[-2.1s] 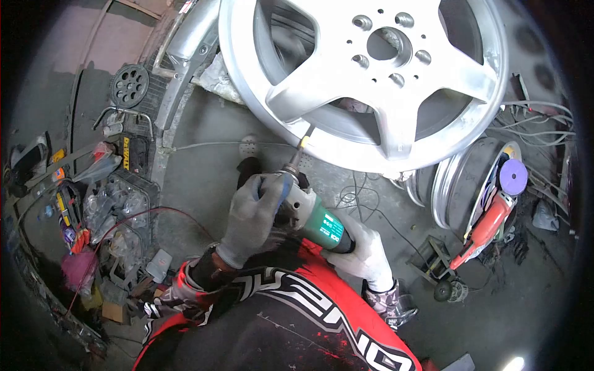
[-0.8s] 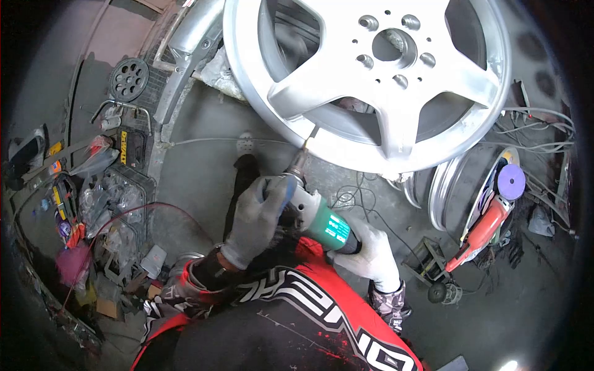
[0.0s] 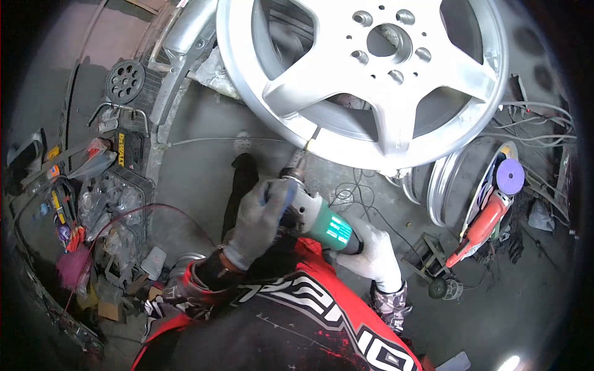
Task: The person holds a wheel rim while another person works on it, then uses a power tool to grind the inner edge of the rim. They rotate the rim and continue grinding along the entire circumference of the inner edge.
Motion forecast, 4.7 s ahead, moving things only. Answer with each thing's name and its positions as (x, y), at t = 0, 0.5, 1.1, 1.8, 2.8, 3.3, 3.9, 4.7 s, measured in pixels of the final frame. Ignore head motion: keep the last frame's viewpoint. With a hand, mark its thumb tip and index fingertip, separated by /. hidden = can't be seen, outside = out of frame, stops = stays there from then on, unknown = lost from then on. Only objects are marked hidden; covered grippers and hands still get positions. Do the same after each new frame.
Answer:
green angle grinder: (317, 216) (326, 220) (338, 223) (327, 217) (337, 219) (364, 228) (347, 226) (325, 218)
left hand: (289, 183)/(292, 188) (304, 198)/(297, 189) (314, 189)/(311, 193) (298, 185)/(297, 189) (311, 189)/(313, 196) (339, 198)/(333, 204) (318, 196)/(316, 198) (295, 194)/(297, 193)
right hand: (338, 251)/(344, 213) (341, 255)/(350, 217) (352, 259)/(360, 223) (346, 250)/(350, 209) (358, 250)/(361, 211) (375, 260)/(383, 223) (362, 256)/(368, 220) (345, 251)/(350, 210)

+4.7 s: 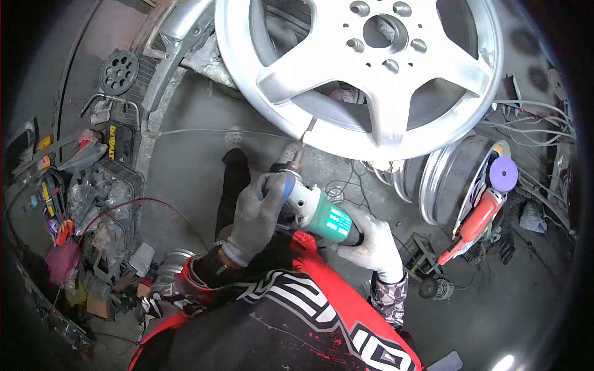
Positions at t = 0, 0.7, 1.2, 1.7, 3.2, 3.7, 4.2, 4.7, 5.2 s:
green angle grinder: (316, 208) (292, 201) (318, 216) (308, 213) (315, 222) (311, 222) (275, 206) (320, 223) (307, 221)
left hand: (286, 181)/(288, 182) (279, 216)/(262, 165) (286, 185)/(292, 189) (289, 211)/(280, 176) (292, 204)/(293, 189) (288, 206)/(292, 189) (241, 171)/(256, 176) (300, 203)/(310, 200) (274, 189)/(294, 192)
right hand: (337, 244)/(342, 201) (317, 239)/(322, 196) (339, 251)/(345, 212) (331, 248)/(339, 209) (338, 253)/(347, 218) (339, 256)/(347, 223) (310, 242)/(318, 204) (348, 257)/(357, 224) (338, 249)/(344, 217)

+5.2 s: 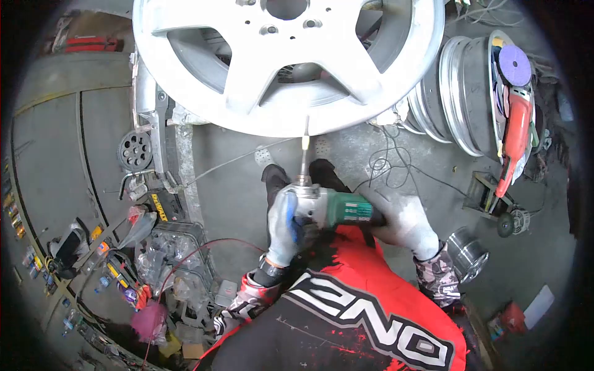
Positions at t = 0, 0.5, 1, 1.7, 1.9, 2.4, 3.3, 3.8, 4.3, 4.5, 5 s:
green angle grinder: (329, 208) (337, 207) (322, 211) (298, 211) (331, 213) (274, 211) (277, 212) (317, 214) (274, 209) (297, 208) (293, 207)
left hand: (283, 191)/(307, 185) (304, 196)/(310, 186) (310, 216)/(294, 194) (266, 202)/(274, 193) (301, 208)/(298, 192) (261, 218)/(240, 191) (257, 211)/(250, 190) (294, 210)/(292, 186) (236, 191)/(255, 189) (254, 188)/(273, 185) (255, 190)/(272, 187)
right hand: (375, 223)/(365, 189) (381, 223)/(371, 188) (365, 225)/(354, 190) (345, 229)/(332, 192) (368, 233)/(359, 198) (320, 233)/(307, 193) (323, 236)/(312, 195) (356, 243)/(351, 202) (322, 229)/(314, 193) (343, 231)/(336, 194) (344, 231)/(334, 192)

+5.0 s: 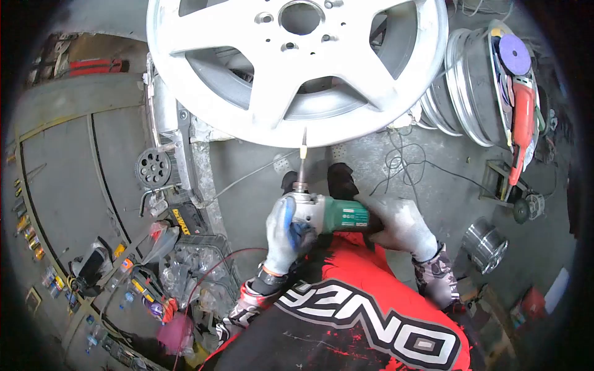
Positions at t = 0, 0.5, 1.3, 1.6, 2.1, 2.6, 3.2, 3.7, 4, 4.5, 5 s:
green angle grinder: (325, 213) (345, 215) (320, 216) (306, 216) (340, 213) (326, 213) (315, 212) (331, 211) (317, 210) (339, 206) (353, 205)
left hand: (288, 200)/(303, 196) (323, 209)/(324, 193) (281, 200)/(300, 197) (272, 204)/(283, 195) (321, 215)/(312, 195) (290, 199)/(301, 196) (281, 201)/(288, 193) (298, 200)/(305, 193) (277, 197)/(291, 195) (322, 212)/(309, 187) (335, 218)/(318, 182)
right hand: (373, 231)/(362, 196) (386, 235)/(378, 200) (366, 234)/(355, 199) (351, 228)/(341, 196) (382, 232)/(373, 197) (369, 232)/(359, 196) (363, 227)/(348, 192) (374, 228)/(364, 193) (363, 225)/(351, 192) (384, 223)/(368, 187) (388, 224)/(376, 188)

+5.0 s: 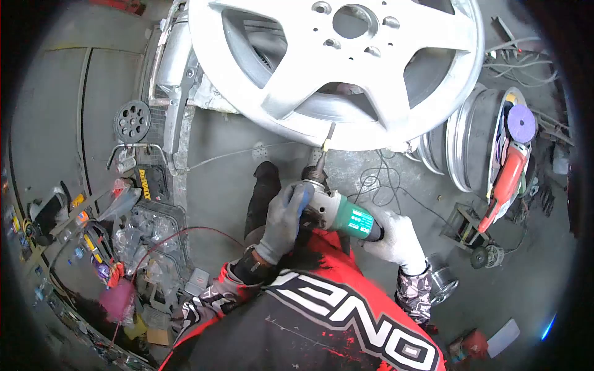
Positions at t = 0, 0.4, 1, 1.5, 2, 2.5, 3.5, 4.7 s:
green angle grinder: (337, 211) (328, 207) (320, 203) (352, 206) (317, 196) (358, 205) (356, 203) (333, 202)
left hand: (316, 220)/(309, 180) (314, 217)/(297, 176) (299, 202)/(289, 176) (327, 192)/(319, 180) (301, 214)/(279, 164) (323, 174)/(324, 181) (319, 179)/(323, 178) (307, 196)/(297, 171)
right hand: (365, 237)/(363, 202) (359, 233)/(356, 194) (354, 229)/(348, 190) (375, 236)/(374, 196) (348, 229)/(342, 186) (378, 240)/(379, 199) (379, 239)/(379, 197) (364, 234)/(359, 191)

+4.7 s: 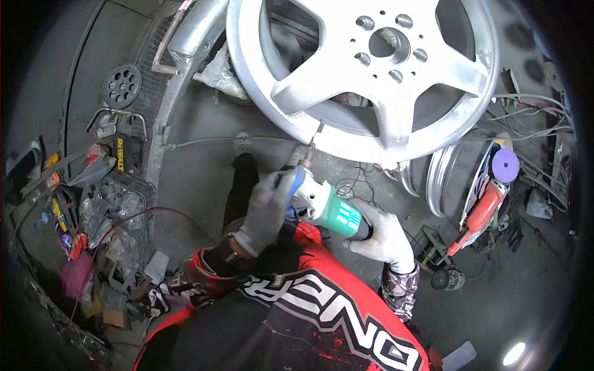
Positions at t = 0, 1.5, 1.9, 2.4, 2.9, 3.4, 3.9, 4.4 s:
green angle grinder: (326, 205) (333, 210) (331, 210) (314, 204) (330, 212) (335, 214) (305, 204) (341, 223)
left hand: (303, 195)/(295, 169) (308, 186)/(309, 179) (301, 184)/(307, 182) (301, 221)/(286, 168) (310, 201)/(306, 178) (314, 208)/(312, 181) (291, 225)/(273, 170) (320, 220)/(319, 189)
right hand: (350, 240)/(351, 199) (354, 245)/(357, 205) (352, 245)/(355, 206) (340, 238)/(341, 199) (355, 247)/(358, 208) (359, 249)/(362, 211) (334, 237)/(335, 198) (364, 254)/(368, 218)

